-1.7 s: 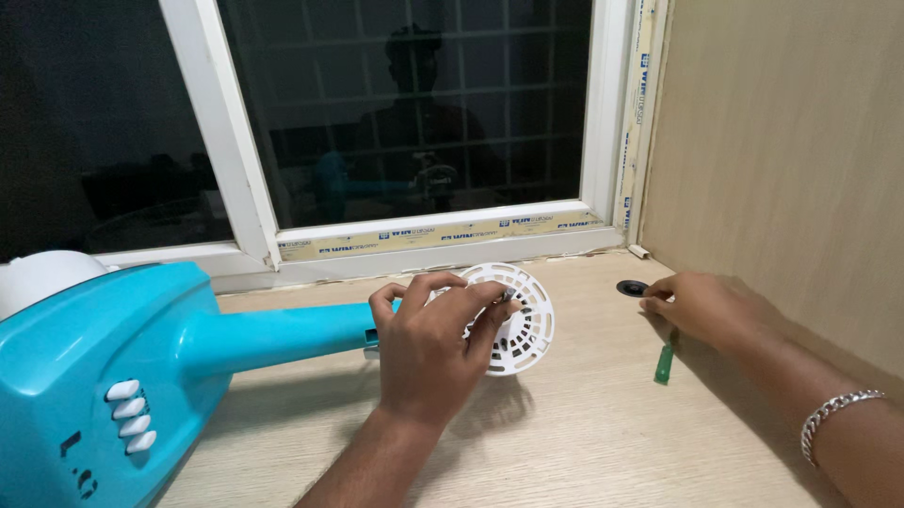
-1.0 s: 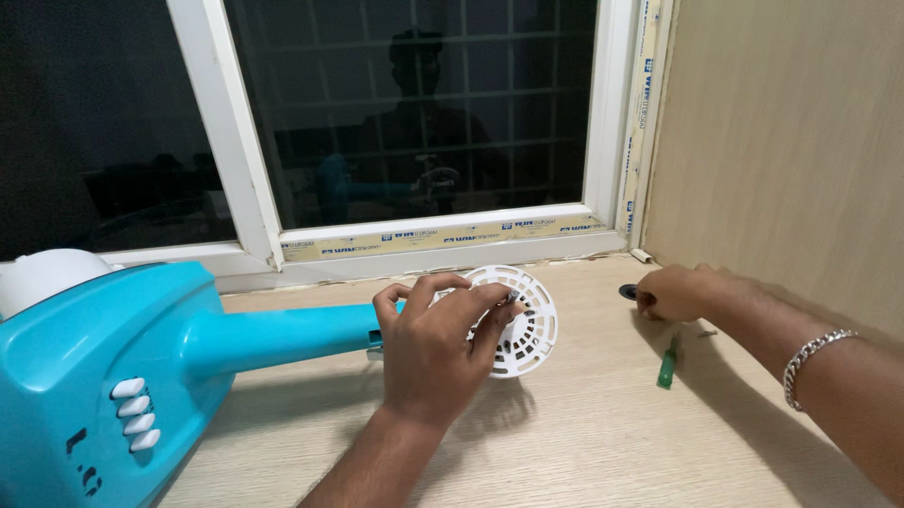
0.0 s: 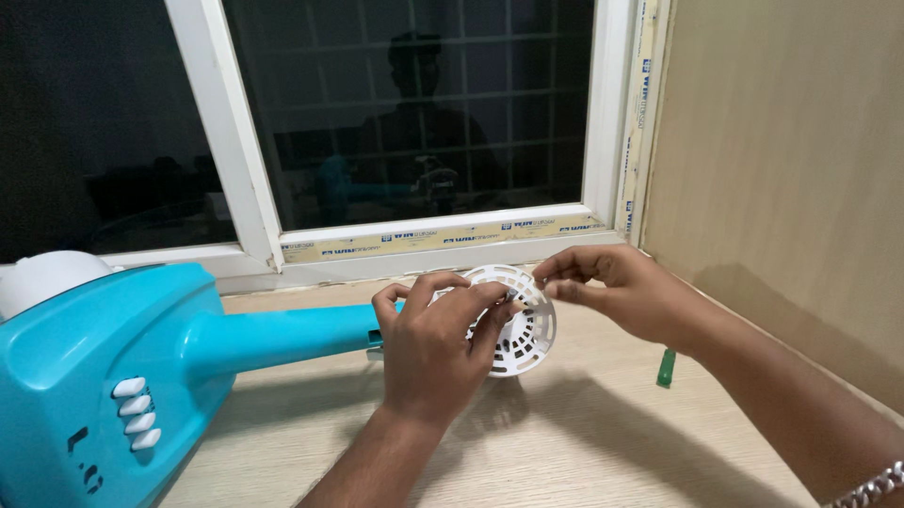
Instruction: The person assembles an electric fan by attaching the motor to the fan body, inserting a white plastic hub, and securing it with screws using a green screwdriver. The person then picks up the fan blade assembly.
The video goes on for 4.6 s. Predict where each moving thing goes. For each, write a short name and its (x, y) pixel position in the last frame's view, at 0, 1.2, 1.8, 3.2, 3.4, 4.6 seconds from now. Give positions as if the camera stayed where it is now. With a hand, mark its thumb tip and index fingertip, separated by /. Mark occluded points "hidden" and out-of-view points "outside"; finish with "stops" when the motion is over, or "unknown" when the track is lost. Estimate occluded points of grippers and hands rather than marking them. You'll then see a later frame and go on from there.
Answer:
small metal screw: (541, 288) (523, 311) stops
right hand: (550, 292)/(539, 286) (534, 326)/(534, 312) (536, 328)/(532, 314) (537, 324)/(537, 308) stops

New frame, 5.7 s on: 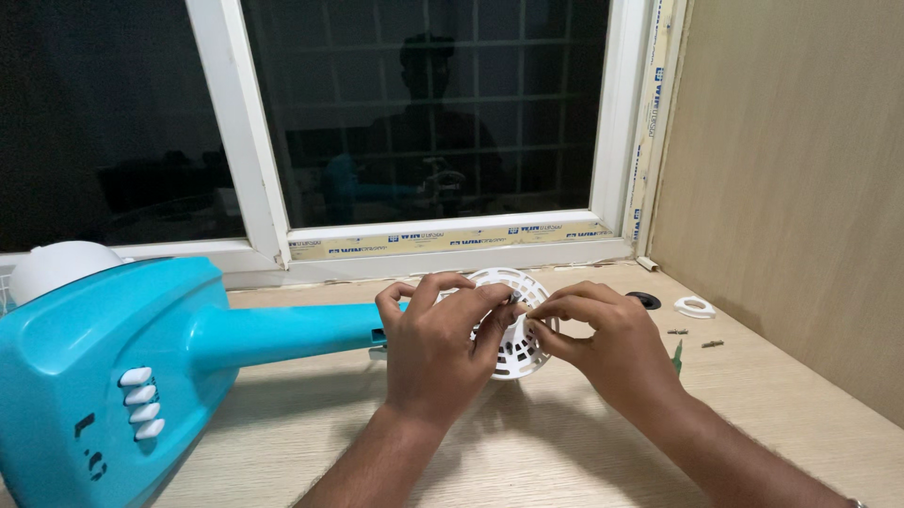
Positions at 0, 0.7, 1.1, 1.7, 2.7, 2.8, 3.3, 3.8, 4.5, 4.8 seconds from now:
small metal screw: (674, 332) (674, 332) (672, 332) (670, 332) (566, 271) (559, 291) (522, 337) (515, 333) (514, 342) (588, 497)
right hand: (534, 332)/(539, 314) (531, 321)/(532, 307) (556, 306)/(568, 297) (675, 332)/(673, 327) (573, 278)/(569, 285) (558, 301)/(556, 301) (539, 347)/(523, 328) (536, 350)/(521, 329) (527, 360)/(516, 333) (521, 364)/(514, 339)

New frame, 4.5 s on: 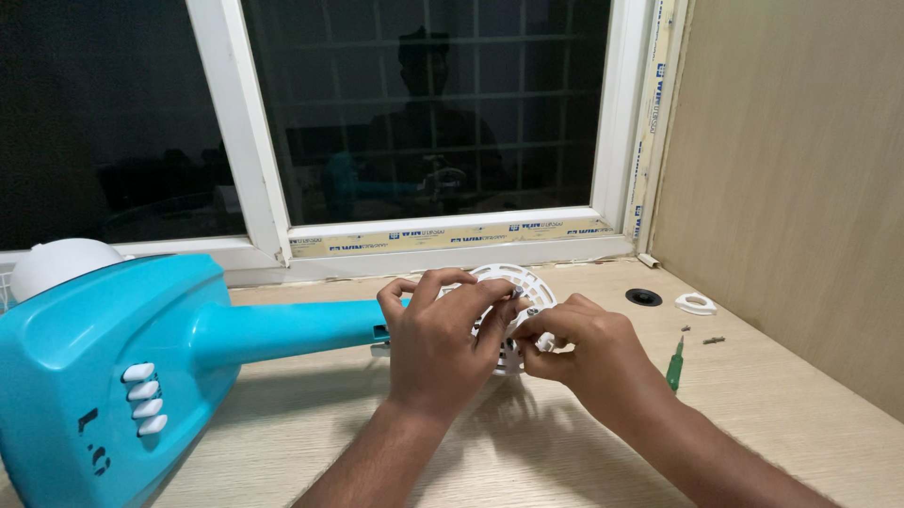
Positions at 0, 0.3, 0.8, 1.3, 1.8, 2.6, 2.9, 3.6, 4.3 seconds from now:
small metal screw: (514, 339) (588, 492) (588, 492) (588, 492) (636, 437) (567, 279) (524, 296) (502, 333) (507, 338)
right hand: (527, 356)/(516, 330) (521, 360)/(514, 336) (538, 507)/(518, 482) (601, 351)/(589, 357) (638, 438)/(659, 439) (574, 291)/(573, 283) (536, 295)/(530, 285) (520, 344)/(515, 330) (520, 353)/(520, 337)

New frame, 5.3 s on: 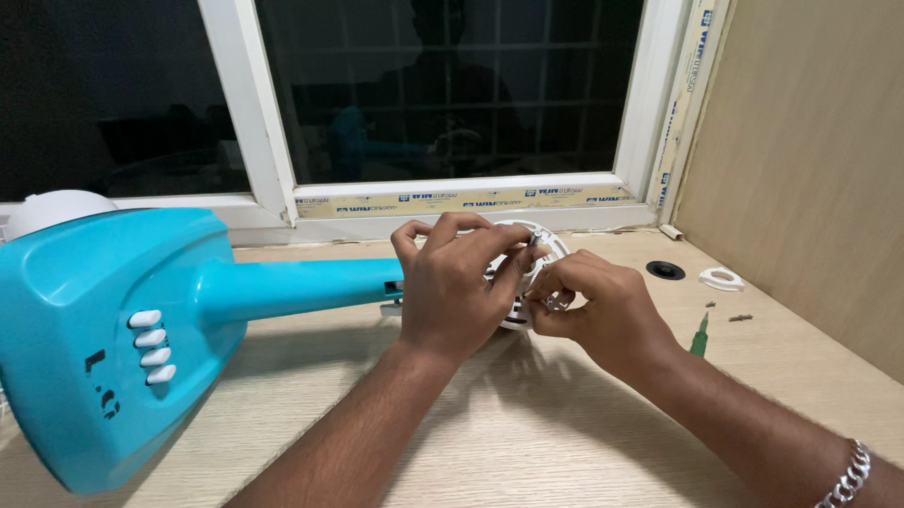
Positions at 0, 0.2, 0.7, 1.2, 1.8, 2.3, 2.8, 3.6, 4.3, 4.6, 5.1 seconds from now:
green screwdriver: (701, 337) (701, 337) (701, 337) (701, 337) (701, 337) (701, 337) (701, 337) (695, 349) (579, 180) (568, 191) (554, 191)
right hand: (535, 314)/(542, 300) (534, 315)/(540, 300) (532, 312)/(534, 286) (536, 309)/(536, 285) (532, 310)/(529, 292) (531, 310)/(533, 290) (529, 310)/(537, 286) (701, 360)/(675, 355) (595, 177)/(596, 161) (579, 193)/(572, 169) (558, 202)/(552, 171)

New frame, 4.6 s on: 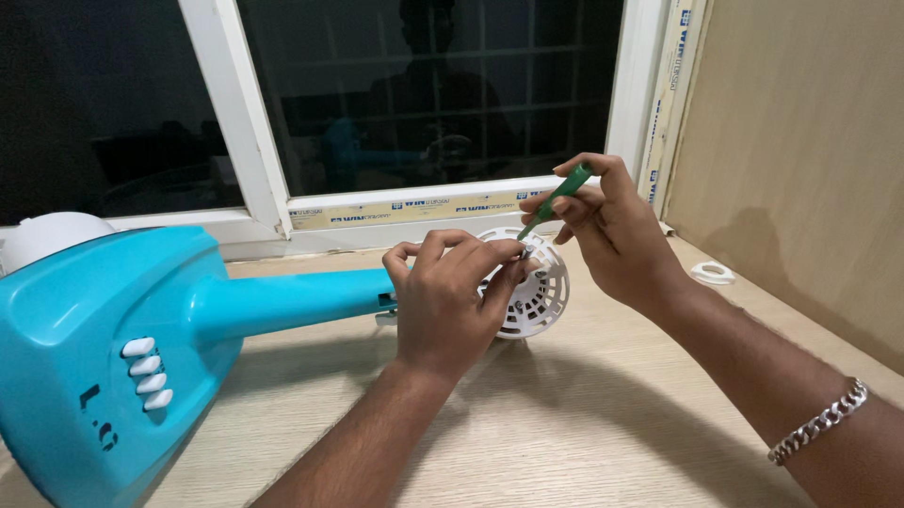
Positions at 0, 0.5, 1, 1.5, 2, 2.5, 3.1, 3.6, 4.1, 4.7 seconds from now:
green screwdriver: (557, 199) (542, 200) (535, 206) (534, 202) (529, 205) (507, 213) (516, 222) (506, 221) (513, 213) (517, 215)
right hand: (571, 198)/(562, 174) (550, 208)/(543, 178) (547, 213)/(531, 184) (543, 209)/(531, 179) (537, 214)/(523, 177) (519, 205)/(492, 176) (523, 209)/(499, 184) (515, 216)/(490, 183) (529, 203)/(504, 171) (530, 207)/(510, 176)

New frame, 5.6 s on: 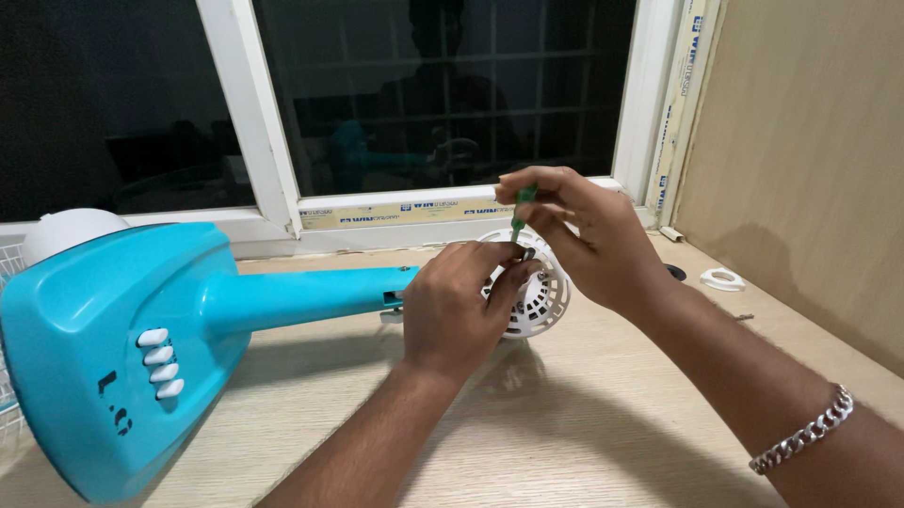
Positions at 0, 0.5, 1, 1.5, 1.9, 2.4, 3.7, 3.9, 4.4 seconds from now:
green screwdriver: (521, 213) (517, 213) (508, 214) (508, 212) (515, 208) (511, 210) (589, 229) stops
left hand: (536, 265)/(518, 260) (528, 264)/(514, 260) stops
right hand: (524, 214)/(509, 184) (525, 222)/(510, 196) (511, 218)/(504, 190) (517, 217)/(492, 175) (523, 216)/(500, 172) (508, 223)/(497, 187) (600, 224)/(592, 213) (600, 223)/(593, 213) (592, 226)/(591, 216)

